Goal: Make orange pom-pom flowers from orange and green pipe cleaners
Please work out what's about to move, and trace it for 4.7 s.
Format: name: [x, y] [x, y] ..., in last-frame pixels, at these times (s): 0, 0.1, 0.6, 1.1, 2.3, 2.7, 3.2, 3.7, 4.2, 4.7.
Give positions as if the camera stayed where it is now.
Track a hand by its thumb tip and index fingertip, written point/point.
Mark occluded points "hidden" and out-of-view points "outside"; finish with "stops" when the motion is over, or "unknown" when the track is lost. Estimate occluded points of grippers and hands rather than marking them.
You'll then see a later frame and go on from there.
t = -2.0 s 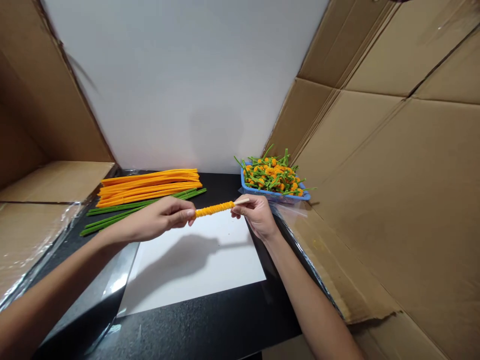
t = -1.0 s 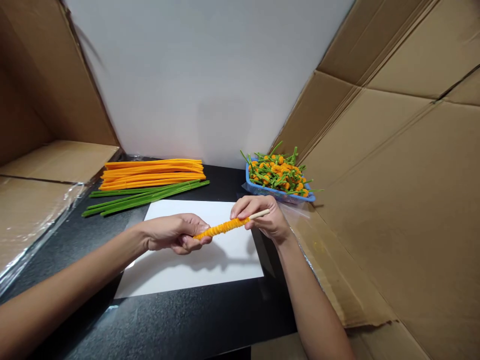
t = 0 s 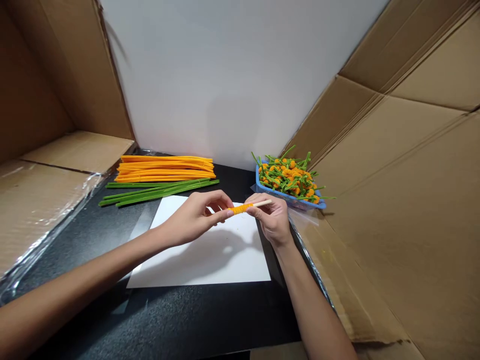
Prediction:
thin wooden stick: [256, 204] [256, 205] [255, 204] [264, 210] [267, 207] [267, 206] [265, 207] [265, 203] stops
right hand: [245, 209]/[248, 209] [245, 210]/[247, 209] [243, 208]/[246, 207] [248, 211]/[252, 209] [252, 208]/[255, 206] [251, 208]/[254, 205] [250, 209]/[252, 208] [252, 204]/[253, 203] stops

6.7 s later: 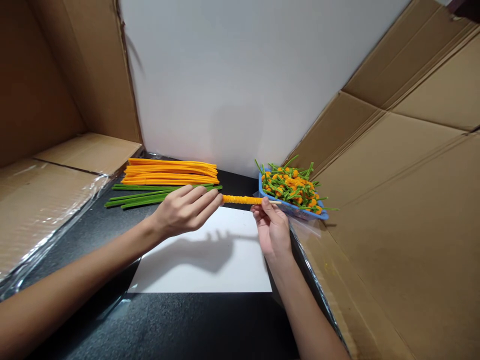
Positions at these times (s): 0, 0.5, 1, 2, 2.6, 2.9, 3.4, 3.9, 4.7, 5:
coiled orange pipe cleaner: [239, 200] [231, 201] [230, 202] [212, 226] [213, 228] [212, 228] [214, 224] [212, 227] [211, 225] [205, 220]
thin wooden stick: [270, 202] [259, 206] [257, 208] hidden hidden hidden hidden hidden [197, 235] [192, 244]
left hand: [217, 203]/[221, 199] [213, 199]/[214, 197] [211, 199]/[211, 199] [201, 224]/[200, 227] [203, 228]/[204, 233] [204, 227]/[204, 233] [206, 225]/[206, 228] [207, 227]/[202, 228] [206, 228]/[208, 224] [206, 231]/[205, 228]
right hand: [260, 198]/[264, 203] [253, 201]/[255, 207] [246, 207]/[246, 207] [214, 230]/[216, 230] [216, 227]/[213, 234] [217, 226]/[213, 234] [216, 224]/[215, 228] [215, 227]/[217, 233] [215, 226]/[211, 227] [214, 226]/[209, 235]

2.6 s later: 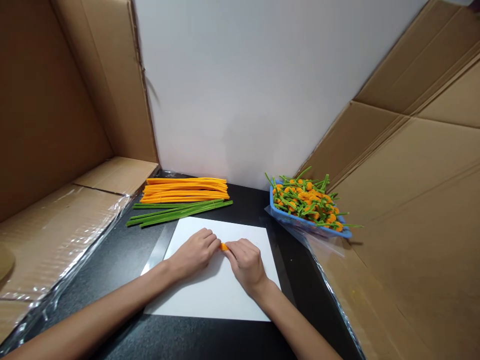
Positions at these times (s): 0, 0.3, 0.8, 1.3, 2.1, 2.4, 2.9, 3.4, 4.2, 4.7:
coiled orange pipe cleaner: [223, 247] [223, 246] [225, 242] [223, 245] [222, 243] [216, 238] [205, 230] [198, 230] stops
thin wooden stick: hidden hidden hidden hidden [203, 270] [199, 282] [244, 227] [257, 244] stops
left hand: [214, 247]/[215, 252] [215, 245]/[215, 251] [217, 243]/[217, 246] [218, 245]/[213, 246] [217, 246]/[219, 243] [217, 250]/[216, 246] [208, 231]/[207, 225] [185, 210]/[188, 214] [160, 219]/[160, 222] [126, 219]/[131, 223]
right hand: [227, 247]/[224, 254] [227, 245]/[224, 254] [227, 243]/[225, 247] [226, 247]/[228, 252] [226, 245]/[222, 246] [224, 246]/[220, 255] [263, 227]/[263, 227] [227, 217]/[221, 212] [212, 208]/[209, 209] [211, 211]/[208, 211]

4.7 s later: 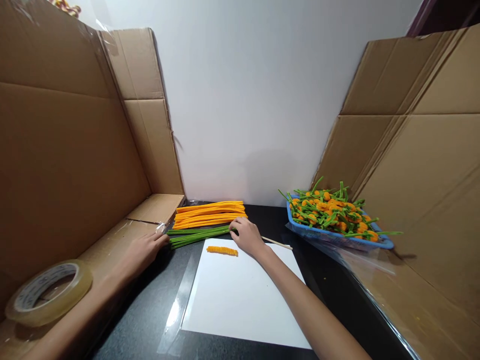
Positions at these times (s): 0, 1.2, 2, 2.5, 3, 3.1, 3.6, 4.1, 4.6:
coiled orange pipe cleaner: [223, 250] [228, 251] [229, 249] [234, 251] [235, 254] [235, 254] [238, 255] [244, 259] [241, 264]
green pipe cleaner: hidden [289, 236] [290, 238] [288, 239] [294, 235] [293, 235] [287, 237] [277, 244] [274, 247]
left hand: [164, 243]/[168, 247] [233, 255]/[234, 250] [236, 248]/[237, 248] [238, 256]/[237, 258] [238, 255]/[235, 259] [238, 255]/[235, 260] [240, 257]/[237, 262] [247, 261]/[246, 271] [247, 256]/[245, 273]
right hand: [232, 231]/[230, 231] [262, 237]/[262, 239] [258, 240]/[258, 242] [258, 240]/[258, 243] [258, 242]/[260, 245] [260, 241]/[261, 243] [256, 244]/[256, 246] [247, 254]/[248, 258] [248, 252]/[250, 257]

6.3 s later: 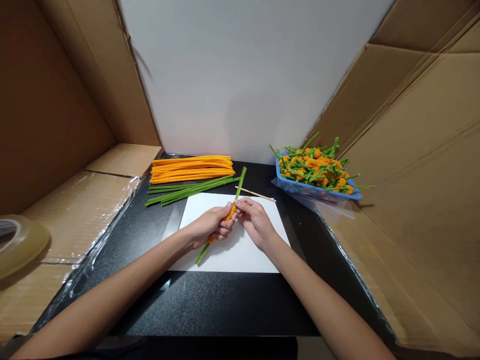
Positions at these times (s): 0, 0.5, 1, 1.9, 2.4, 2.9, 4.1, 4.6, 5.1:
coiled orange pipe cleaner: [223, 223] [225, 222] [236, 199] [223, 212] [220, 216] [215, 213] [219, 202] [222, 200] [223, 205]
green pipe cleaner: [229, 215] [231, 215] [241, 199] [237, 217] [231, 221] [227, 220] [233, 213] [232, 216] [230, 221]
left hand: [237, 203]/[231, 220] [238, 205]/[233, 223] [227, 210]/[224, 204] [231, 208]/[230, 208] [218, 211]/[217, 212] [214, 206]/[215, 209] [225, 203]/[224, 201] [227, 203]/[223, 197] [228, 207]/[227, 206]
right hand: [235, 202]/[238, 206] [235, 201]/[235, 203] [266, 189]/[272, 188] [246, 199]/[253, 178] [240, 207]/[230, 192] [241, 209]/[230, 204] [247, 203]/[237, 201] [244, 203]/[237, 200] [240, 207]/[232, 200]

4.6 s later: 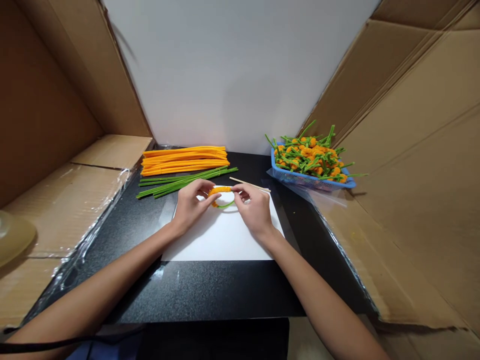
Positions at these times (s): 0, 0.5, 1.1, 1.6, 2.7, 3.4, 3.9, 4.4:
left hand: [220, 193]/[216, 188] [220, 198]/[220, 197] [225, 201]/[220, 190] [224, 201]/[218, 187] [224, 197]/[214, 188] [221, 195]/[213, 184] [223, 197]/[217, 185] [218, 191]/[207, 184]
right hand: [238, 193]/[230, 190] [233, 198]/[225, 190] [233, 197]/[226, 190] [231, 201]/[220, 194] [231, 199]/[225, 196] stops

